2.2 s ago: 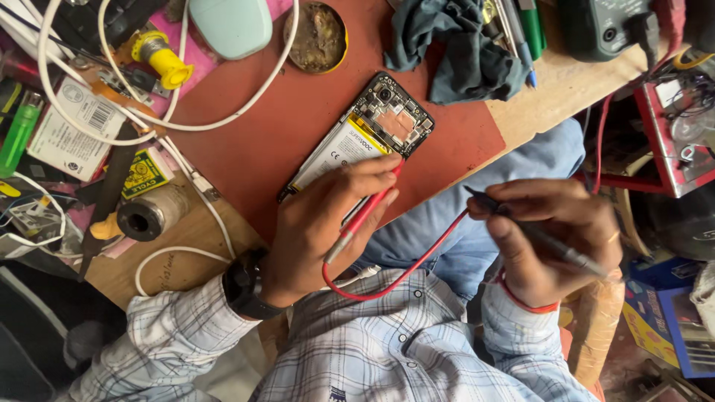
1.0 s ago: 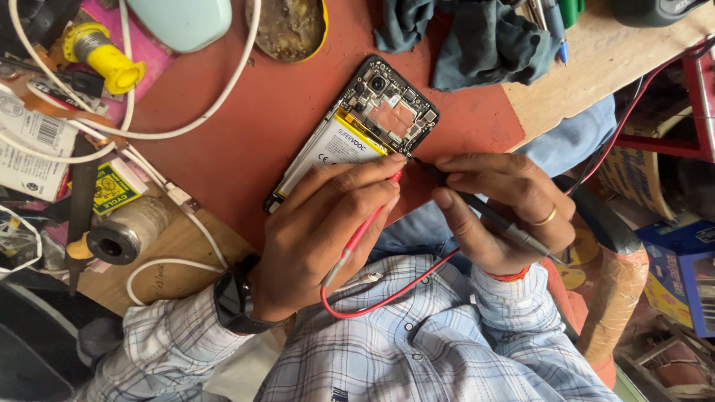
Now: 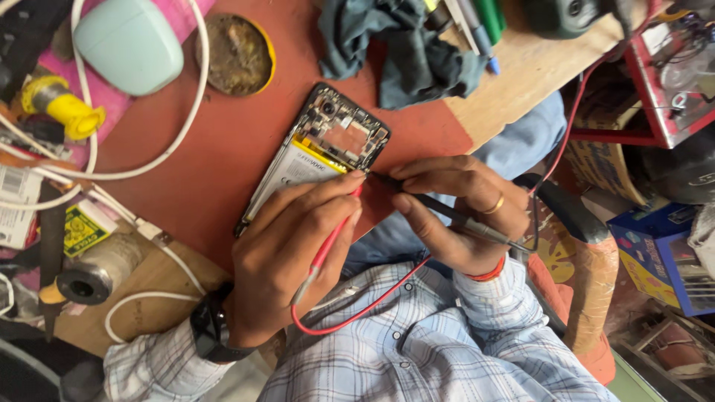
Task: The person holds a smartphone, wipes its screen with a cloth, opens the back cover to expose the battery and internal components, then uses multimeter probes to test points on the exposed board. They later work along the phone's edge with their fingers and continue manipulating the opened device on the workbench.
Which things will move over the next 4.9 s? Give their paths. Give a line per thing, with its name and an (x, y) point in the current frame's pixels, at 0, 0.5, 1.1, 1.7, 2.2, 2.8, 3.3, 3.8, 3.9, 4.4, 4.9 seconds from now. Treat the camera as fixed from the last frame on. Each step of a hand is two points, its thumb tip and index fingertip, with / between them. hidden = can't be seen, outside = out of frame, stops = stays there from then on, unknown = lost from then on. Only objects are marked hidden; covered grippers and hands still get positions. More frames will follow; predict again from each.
black multimeter probe: (445, 210) (441, 209) (439, 206) (442, 205) (440, 204) (440, 205) (440, 205) (440, 206) (440, 206) (438, 208) (432, 221)
right hand: (401, 192)/(417, 181) (398, 195)/(413, 180) (395, 195)/(412, 181) (396, 194)/(410, 181) (396, 193)/(410, 180) (395, 193)/(410, 181) (396, 194)/(411, 181) (396, 194)/(411, 181) (396, 194)/(410, 181) (395, 194)/(410, 182) (391, 197)/(414, 196)

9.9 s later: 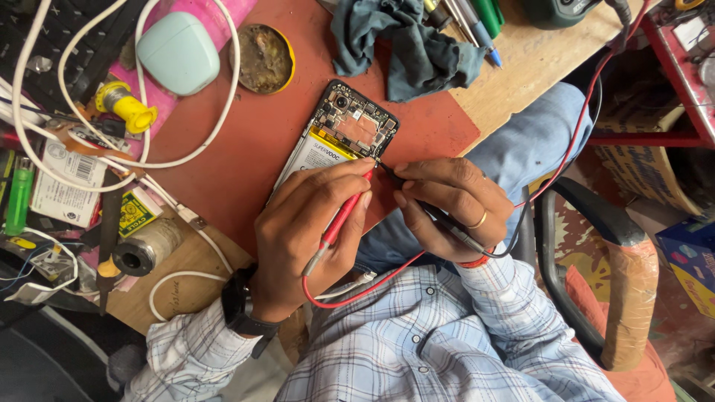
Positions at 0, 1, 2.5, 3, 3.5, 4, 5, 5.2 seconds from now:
black multimeter probe: (432, 211) (431, 210) (431, 208) (431, 207) (430, 206) (431, 206) (444, 196) (448, 193)
right hand: (400, 188)/(414, 184) (400, 190)/(411, 184) (400, 188)/(412, 185) (399, 188)/(412, 184) (400, 188)/(413, 183) (400, 187)/(413, 184) (408, 184)/(421, 172) (408, 184)/(420, 170)

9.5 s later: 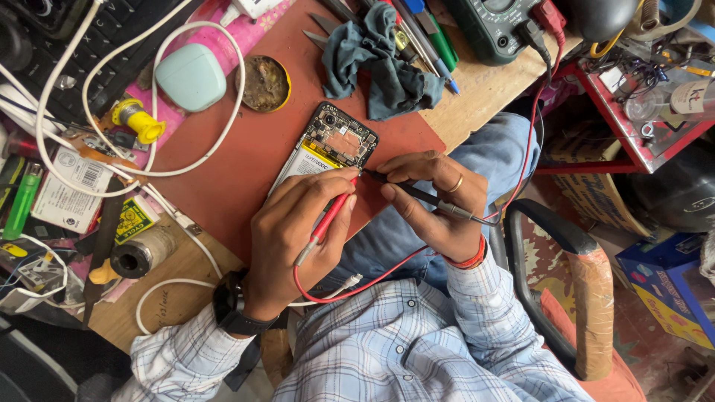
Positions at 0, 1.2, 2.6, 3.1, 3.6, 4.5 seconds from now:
opened smartphone: (316, 169) (316, 169) (323, 178) (345, 193) (352, 206) (357, 215)
red multimeter probe: (327, 219) (333, 232) (399, 256) (410, 259) stops
black multimeter probe: (422, 197) (442, 204) (423, 242) hidden hidden hidden
left hand: (349, 196)/(348, 180) (356, 214)/(355, 198) (337, 206)/(288, 135) (365, 225)/(313, 157) (367, 231)/(319, 172) (367, 234)/(322, 182)
right hand: (385, 189)/(397, 177) (410, 195)/(422, 184) (419, 262)/(417, 241) (407, 205)/(402, 190) (399, 205)/(409, 196) (386, 216)/(399, 189)

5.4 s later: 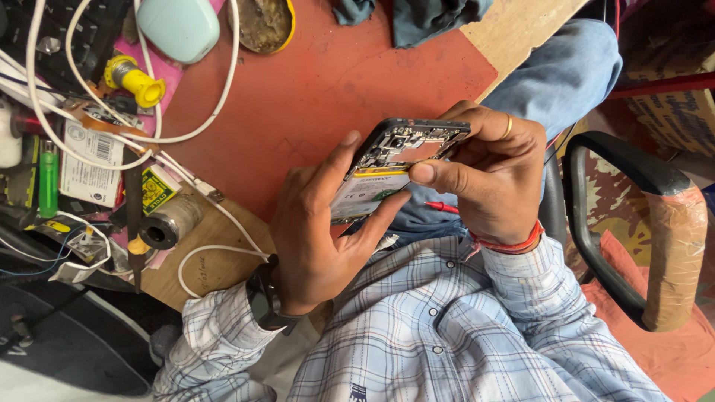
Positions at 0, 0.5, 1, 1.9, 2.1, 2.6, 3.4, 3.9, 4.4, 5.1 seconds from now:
opened smartphone: (391, 174) (336, 146) (312, 226) (278, 191) (277, 189) (273, 192) (273, 188) (273, 182) (269, 178) (274, 169)
left hand: (401, 193)/(345, 140) (343, 175)/(314, 142) (257, 279)/(248, 75) (297, 191)/(226, 108) (296, 189)/(228, 103) (288, 194)/(215, 94) (294, 185)/(207, 110) (296, 177)/(207, 109) (295, 167)/(209, 117) (299, 155)/(226, 111)
right hand: (417, 172)/(431, 150) (386, 179)/(383, 140) (350, 198)/(319, 198) (335, 197)/(323, 179) (332, 196)/(321, 182) (331, 189)/(324, 176) (329, 182)/(324, 170) (329, 179)/(326, 165) (326, 169)/(327, 152) (333, 155)/(332, 137)

